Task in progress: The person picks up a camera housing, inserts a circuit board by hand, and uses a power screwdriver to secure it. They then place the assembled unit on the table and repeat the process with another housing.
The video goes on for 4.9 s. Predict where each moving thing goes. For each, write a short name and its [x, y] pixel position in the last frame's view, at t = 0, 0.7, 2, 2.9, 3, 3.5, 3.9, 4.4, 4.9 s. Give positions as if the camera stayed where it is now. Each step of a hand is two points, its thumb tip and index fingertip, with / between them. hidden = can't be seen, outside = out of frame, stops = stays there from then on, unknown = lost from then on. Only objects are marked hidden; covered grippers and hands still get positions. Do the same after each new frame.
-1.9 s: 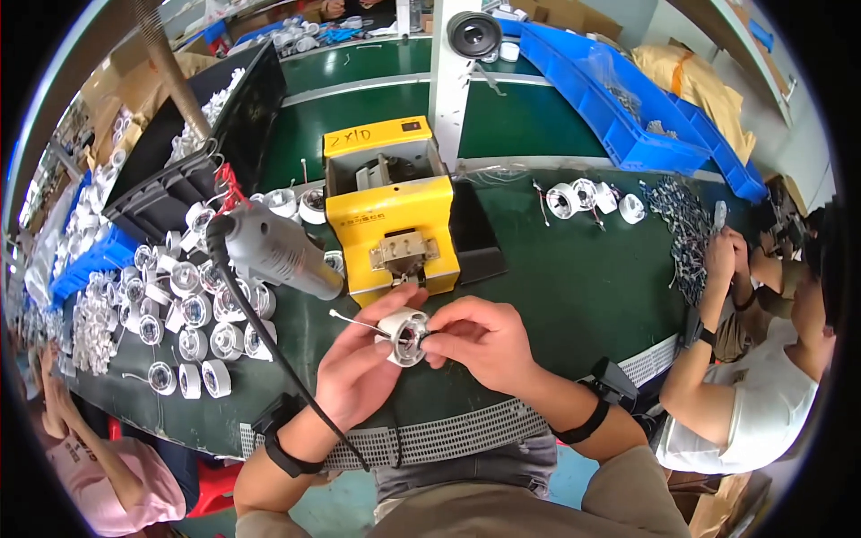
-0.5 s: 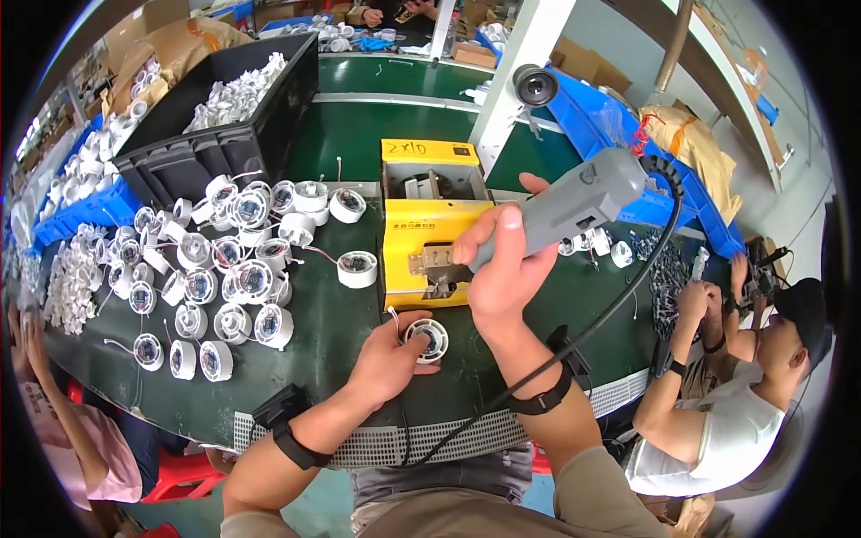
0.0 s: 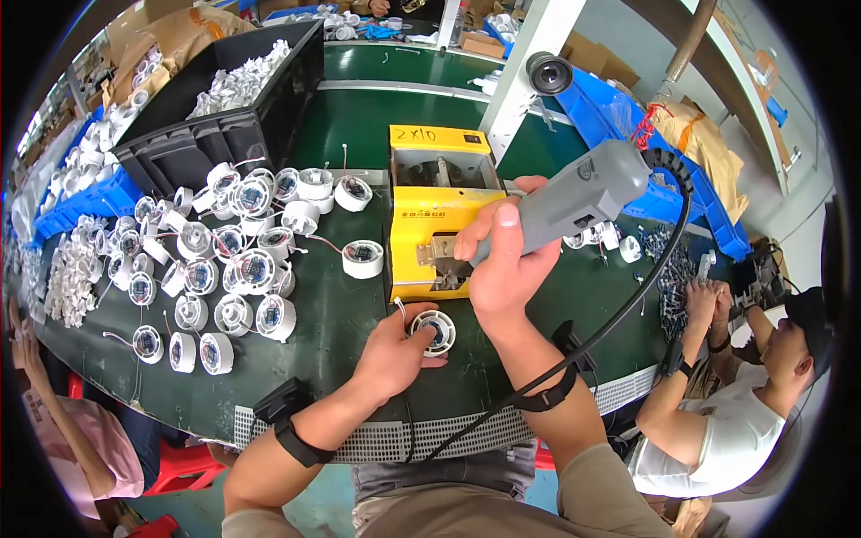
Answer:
gray power screwdriver: [565, 204] [545, 261] [379, 217] stops
white round camera housing: [432, 334] [431, 331] hidden [308, 255] stops
white round camera housing: [574, 238] hidden [536, 335] [466, 360] [462, 358] [468, 365] [466, 358] [461, 347] [463, 355]
left hand: [433, 328]/[439, 315] [432, 323]/[438, 312] [444, 378]/[447, 357] [446, 346]/[453, 332] [437, 329]/[452, 328] [451, 351]/[471, 330] [440, 335]/[463, 329] [444, 352]/[451, 285] [448, 364]/[477, 308]
right hand: [505, 206]/[516, 181] [481, 281]/[489, 239] [542, 331]/[534, 314] [491, 369]/[488, 361] [491, 370]/[488, 364] [482, 367]/[491, 364] [513, 348]/[511, 334] [477, 355]/[477, 338] [465, 365]/[472, 351]

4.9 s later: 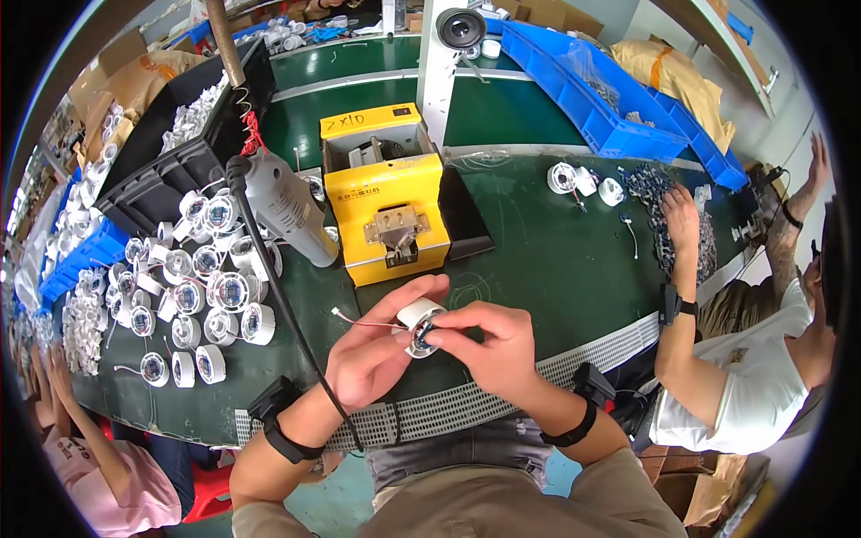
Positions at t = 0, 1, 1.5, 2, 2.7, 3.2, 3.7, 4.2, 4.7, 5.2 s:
gray power screwdriver: [288, 207] [281, 214] [480, 146] [468, 138] [465, 223] [480, 239] [279, 212] stops
white round camera housing: [421, 327] [418, 324] [417, 324] [417, 324] [411, 318] [412, 316] [263, 254] stops
white round camera housing: [562, 178] [562, 178] [562, 178] [562, 178] hidden hidden [570, 175] [486, 293] [407, 326] [400, 316]
white round camera housing: [585, 180] [585, 180] [585, 180] [585, 180] hidden hidden hidden [522, 234] stops
left hand: [408, 339]/[431, 278] [404, 315]/[410, 295] [415, 319]/[419, 300] [416, 319]/[422, 303] [410, 312]/[419, 297] [412, 309]/[421, 294] [280, 267]/[230, 227] [400, 323]/[402, 321] [392, 332]/[415, 293] [377, 315]/[408, 281]
right hand: [434, 338]/[438, 322] [280, 273]/[302, 193] [435, 169]/[440, 137] [427, 163]/[429, 139] [434, 260]/[432, 216] [423, 284]/[429, 241] [552, 169]/[579, 151] [488, 319]/[481, 267] [439, 310]/[433, 295] [431, 322]/[437, 315]

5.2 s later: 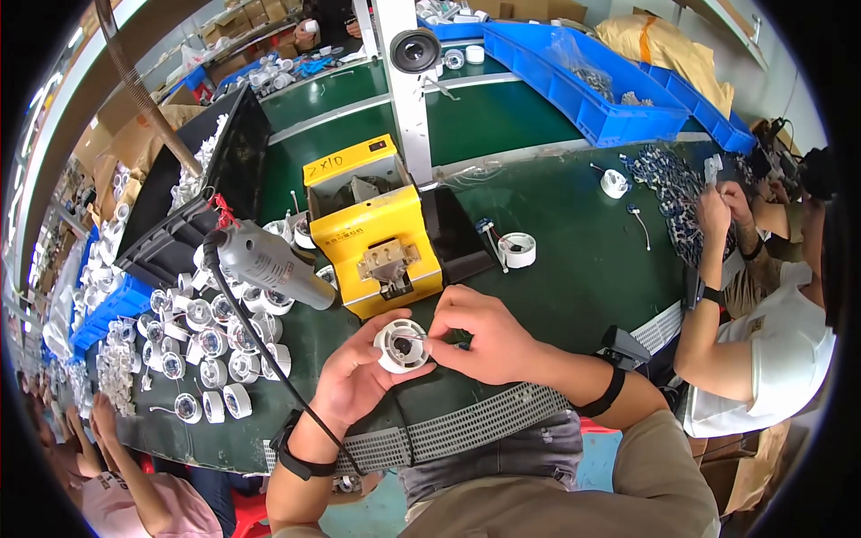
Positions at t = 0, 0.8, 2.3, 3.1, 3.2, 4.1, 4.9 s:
gray power screwdriver: [273, 264] [273, 264] [410, 172] [396, 232] [392, 252] [374, 294] [273, 272]
white round camera housing: [402, 346] [395, 334] [407, 332] [410, 332] [409, 333] [418, 333] hidden
left hand: [377, 348]/[408, 311] [376, 337]/[387, 295] [405, 328]/[413, 312] [406, 328]/[414, 313] [404, 327]/[414, 313] [405, 324]/[413, 312] [290, 315]/[262, 294]
right hand: [433, 348]/[438, 341] [431, 329]/[427, 313] [388, 197]/[403, 152] [397, 251]/[410, 209] [394, 273]/[406, 228] [426, 298]/[407, 249] [500, 244]/[506, 210]

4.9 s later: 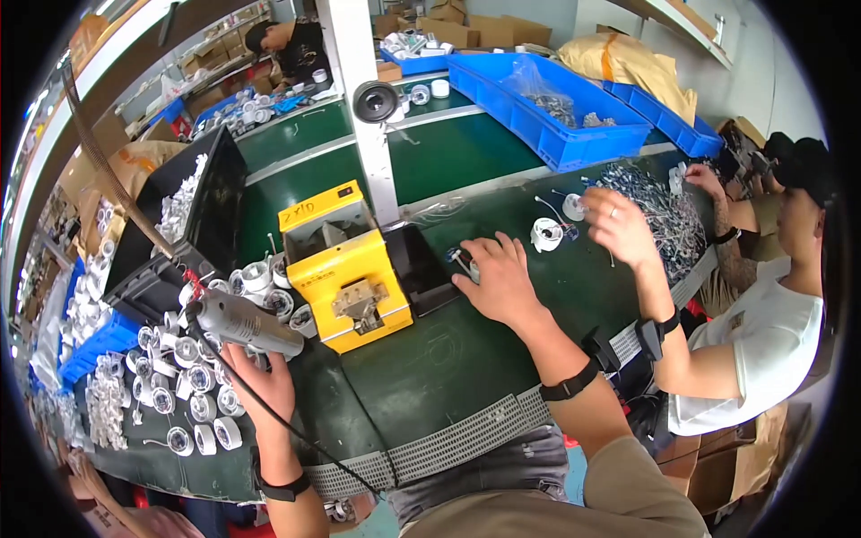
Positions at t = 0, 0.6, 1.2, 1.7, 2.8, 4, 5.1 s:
gray power screwdriver: [246, 324] [246, 324] [246, 324] [246, 324] [246, 324] [246, 324] [386, 216]
white round camera housing: [476, 269] [463, 278] [378, 389] [359, 372] [382, 358] [381, 363] [388, 360]
left hand: [271, 351]/[244, 332] [266, 377]/[265, 376] [391, 406]/[367, 365] [329, 362]/[362, 340] [350, 356]/[367, 334] [376, 360]/[379, 334] [380, 358]/[384, 343]
right hand: [464, 275]/[468, 242] [453, 268]/[453, 243] [386, 365]/[384, 350] [398, 370]/[400, 365] [408, 362]/[396, 340] [361, 335]/[354, 306] [349, 244]/[358, 221]

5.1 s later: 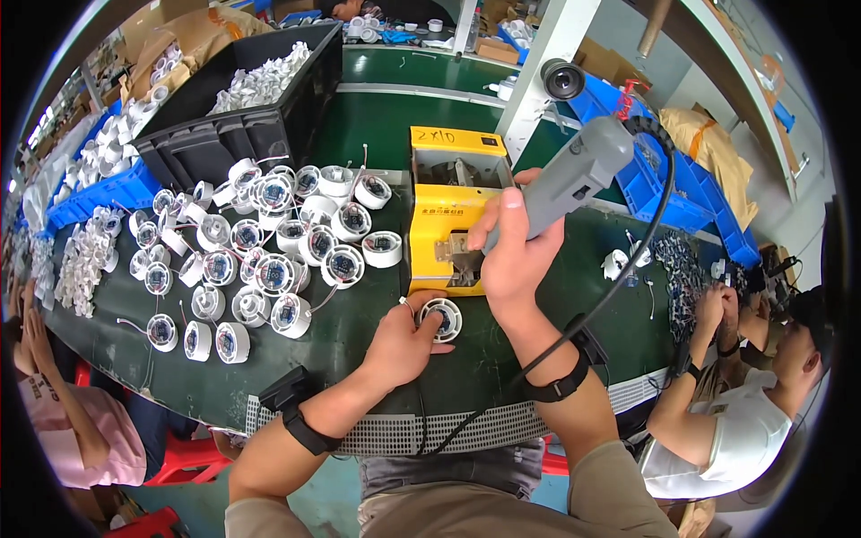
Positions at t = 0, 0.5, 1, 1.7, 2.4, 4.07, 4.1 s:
gray power screwdriver: [562, 184] [559, 251] [537, 257] [381, 208] stops
white round camera housing: [616, 265] [616, 265] [616, 265] [612, 262] [448, 339] [459, 341] [460, 342]
left hand: [440, 316]/[444, 302] [439, 312]/[445, 301] [438, 312]/[443, 301] [317, 265]/[302, 221] [453, 349]/[453, 304] [455, 327]/[472, 304] [456, 328]/[473, 305]
right hand: [511, 191]/[515, 174] [504, 267]/[507, 235] [478, 274]/[487, 244] [601, 263]/[632, 250] [483, 332]/[477, 318] [473, 345]/[474, 330] [472, 346]/[474, 331]

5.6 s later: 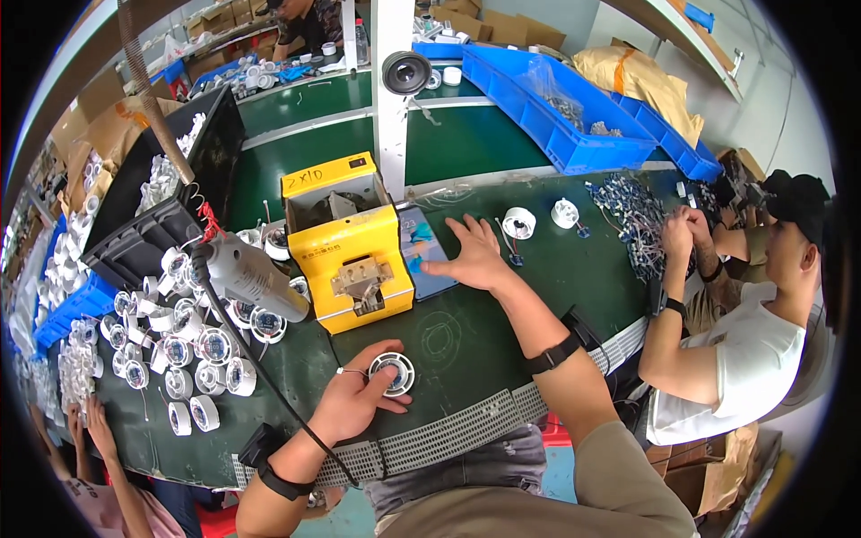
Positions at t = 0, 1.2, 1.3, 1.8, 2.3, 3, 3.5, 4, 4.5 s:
gray power screwdriver: [254, 276] [254, 276] [254, 276] [254, 276] [254, 276] [254, 276] [254, 276] [252, 273] [345, 250]
black smartphone: [425, 253] [440, 289] stops
right hand: [425, 272]/[452, 221] [454, 305]/[461, 251] [455, 289]/[464, 246] [455, 293]/[463, 275] [445, 322]/[447, 297] [450, 312]/[456, 280] [441, 319]/[443, 280] [270, 328]/[285, 251] [312, 294]/[342, 249]

